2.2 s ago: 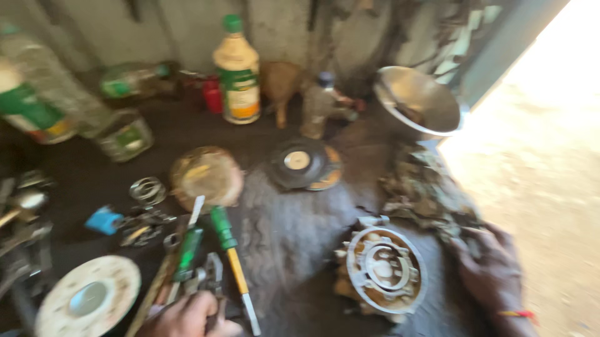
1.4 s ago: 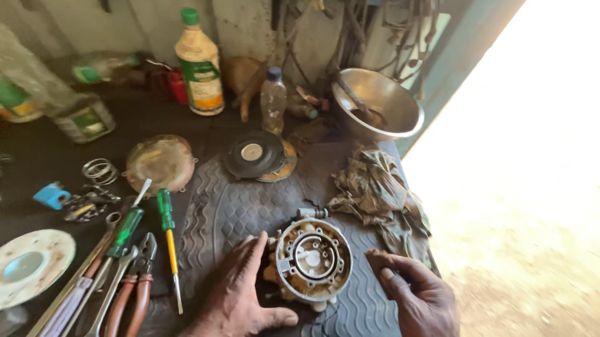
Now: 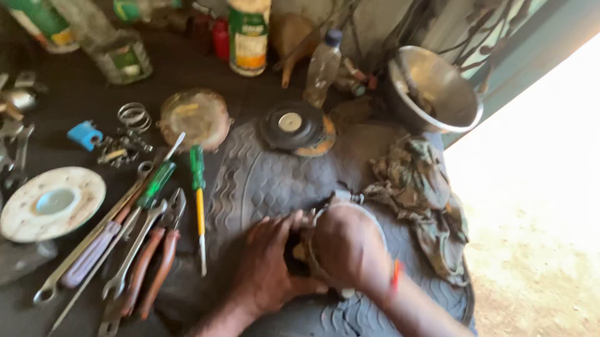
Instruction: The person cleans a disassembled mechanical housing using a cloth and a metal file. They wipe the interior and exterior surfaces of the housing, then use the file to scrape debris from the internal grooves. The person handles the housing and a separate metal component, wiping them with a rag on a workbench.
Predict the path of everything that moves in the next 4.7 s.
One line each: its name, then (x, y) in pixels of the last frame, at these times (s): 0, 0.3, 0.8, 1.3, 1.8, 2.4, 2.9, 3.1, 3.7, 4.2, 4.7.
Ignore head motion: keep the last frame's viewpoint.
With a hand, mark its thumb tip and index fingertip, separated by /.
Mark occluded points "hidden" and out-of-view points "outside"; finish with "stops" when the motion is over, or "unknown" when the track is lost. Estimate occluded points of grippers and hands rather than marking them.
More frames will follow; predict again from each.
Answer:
piece of brown sandpaper: hidden hidden hidden hidden hidden hidden hidden (367, 228) (372, 266) (352, 280) (365, 268)
left hand: (321, 294)/(298, 218) (326, 292)/(300, 216) (321, 283)/(295, 216) (329, 299)/(303, 222) (330, 295)/(304, 218) (328, 299)/(305, 218) (327, 288)/(301, 209) (327, 292)/(302, 211) (330, 286)/(305, 214) (332, 284)/(303, 211) (332, 282)/(305, 206)
right hand: (321, 260)/(321, 248) (309, 243)/(315, 237) (324, 287)/(317, 286) (346, 226)/(344, 218) (347, 239)/(340, 231) (344, 226)/(334, 213) (408, 262)/(402, 255) (373, 233)/(368, 228) (379, 283)/(370, 268) (366, 308)/(349, 288) (369, 284)/(361, 271)

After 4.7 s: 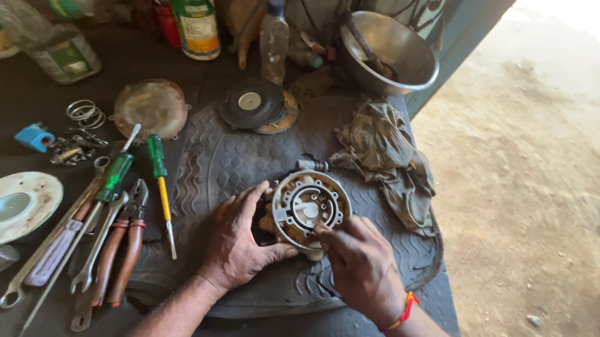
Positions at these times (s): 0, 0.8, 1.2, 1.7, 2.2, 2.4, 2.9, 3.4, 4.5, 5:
round metal housing: (309, 211) (308, 235) (309, 220) (313, 216) (306, 211) (306, 206) (307, 202) (304, 209) (306, 214) (298, 221)
piece of brown sandpaper: (322, 228) (328, 247) (334, 244) (318, 254) (282, 242) (284, 240) (273, 230) hidden hidden hidden
left hand: (295, 249)/(261, 180) (295, 263)/(262, 192) (294, 255)/(261, 188) (293, 255)/(260, 188) (287, 246)/(256, 183) (291, 245)/(259, 182) (291, 244)/(258, 181) (287, 249)/(255, 183) (293, 248)/(259, 181) (289, 254)/(257, 188)
right hand: (327, 244)/(318, 231) (340, 198)/(339, 191) (346, 254)/(336, 241) (328, 266)/(319, 253) (294, 265)/(271, 248) (299, 261)/(277, 244) (290, 252)/(265, 230) (280, 239)/(267, 233) (271, 241)/(259, 218) (297, 195)/(290, 192)

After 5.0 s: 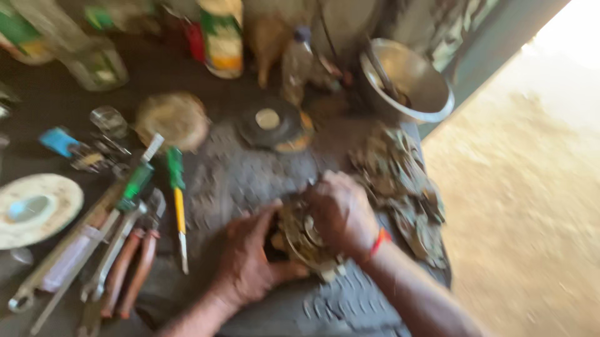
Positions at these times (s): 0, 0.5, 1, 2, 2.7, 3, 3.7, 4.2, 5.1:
round metal housing: (312, 234) (316, 235) (317, 231) (317, 228) (315, 225) (304, 219) (314, 215) stops
piece of brown sandpaper: hidden (345, 202) (339, 220) hidden (425, 254) (387, 269) (365, 276) (359, 275) (327, 223)
left hand: (303, 268)/(275, 198) (302, 273)/(272, 203) (303, 266)/(272, 194) (307, 277)/(281, 208) (312, 265)/(272, 202) (312, 265)/(276, 206) (353, 258)/(356, 257) (349, 266)/(346, 262) (313, 262)/(277, 191)
right hand: (314, 208)/(307, 205) (354, 217)/(350, 209) (343, 223)/(337, 220) (304, 253)/(305, 241) (433, 248)/(434, 226) (397, 256)/(390, 245) (379, 261)/(374, 251) (392, 258)/(368, 243) (292, 297)/(325, 226)

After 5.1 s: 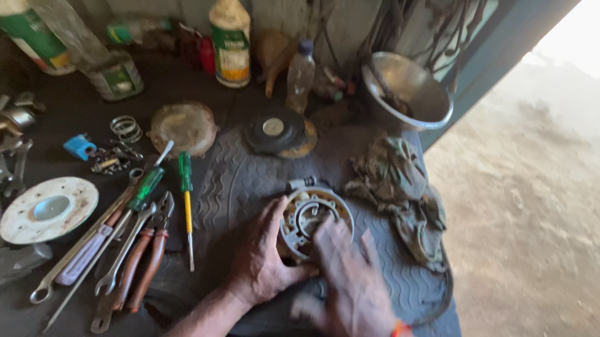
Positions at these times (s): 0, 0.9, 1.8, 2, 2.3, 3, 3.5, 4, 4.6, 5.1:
round metal housing: (314, 223) (308, 224) (300, 230) (306, 223) (295, 221) (313, 219) (304, 223) (319, 213) (319, 219) (311, 219)
piece of brown sandpaper: (325, 227) (340, 219) (331, 205) (340, 199) (312, 181) (290, 214) hidden hidden hidden hidden
left hand: (312, 266)/(277, 197) (311, 268)/(275, 200) (301, 266)/(274, 202) (307, 270)/(273, 199) (307, 272)/(267, 201) (308, 257)/(262, 191) (308, 272)/(260, 200) (299, 262)/(265, 194) stops
right hand: (291, 300)/(322, 231) (304, 308)/(339, 232) (295, 267)/(334, 209) (290, 271)/(332, 202) (282, 255)/(297, 189) (292, 274)/(279, 215) (285, 280)/(291, 213) (299, 293)/(291, 219) (304, 302)/(296, 233) (265, 281)/(288, 198)

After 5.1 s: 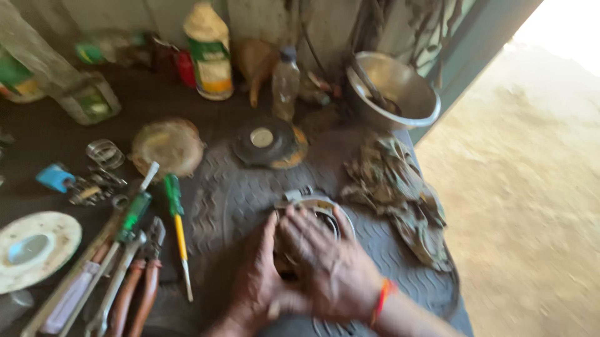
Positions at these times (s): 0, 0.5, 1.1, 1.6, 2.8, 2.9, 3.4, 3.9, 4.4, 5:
round metal housing: (315, 231) (307, 234) (315, 235) (310, 231) (315, 230) (312, 231) (301, 233) (310, 235) (313, 244) (314, 247)
piece of brown sandpaper: hidden (331, 209) (400, 183) (336, 227) (286, 226) (284, 210) (303, 182) (349, 207) (364, 259) (372, 237)
left hand: (310, 276)/(268, 207) (316, 280)/(271, 209) (317, 280)/(277, 209) (321, 285)/(278, 208) (313, 264)/(265, 200) (310, 276)/(256, 203) (310, 281)/(254, 211) (317, 286)/(266, 208) (311, 315)/(268, 254) (292, 212)/(276, 194)
right hand: (274, 302)/(290, 213) (305, 306)/(328, 220) (403, 180)/(389, 172) (332, 289)/(337, 241) outside/(279, 243) (269, 323)/(276, 228) (284, 270)/(294, 196) (321, 283)/(348, 215) (354, 296)/(359, 259) (384, 250)/(376, 236)

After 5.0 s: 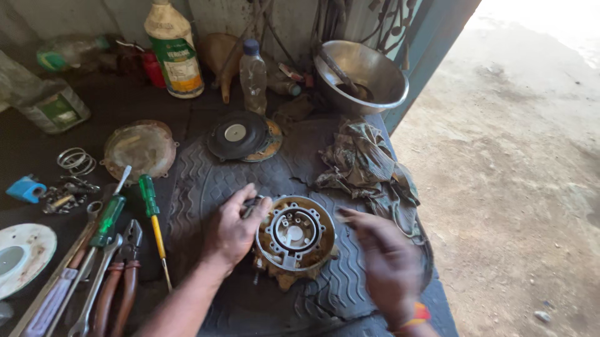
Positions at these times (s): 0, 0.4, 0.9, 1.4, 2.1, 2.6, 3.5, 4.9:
round metal housing: (294, 235) (293, 230) (287, 240) (294, 229) (321, 232) (296, 214) (281, 223) (277, 218)
piece of brown sandpaper: (349, 221) (295, 263) (314, 228) (318, 253) (384, 263) (391, 267) (399, 249) (271, 230)
left hand: (269, 202)/(255, 186) (261, 204)/(263, 192) (246, 209)/(258, 215) (250, 195)/(252, 198) (335, 257)/(318, 205) (289, 259)/(308, 215) (235, 217)/(249, 220) (223, 224)/(245, 225)
right hand: (361, 233)/(353, 220) (286, 315)/(293, 253) (307, 301)/(307, 235) (326, 287)/(314, 267) (396, 273)/(386, 260) (400, 278)/(388, 261) (415, 253)/(408, 237) (269, 268)/(268, 231)

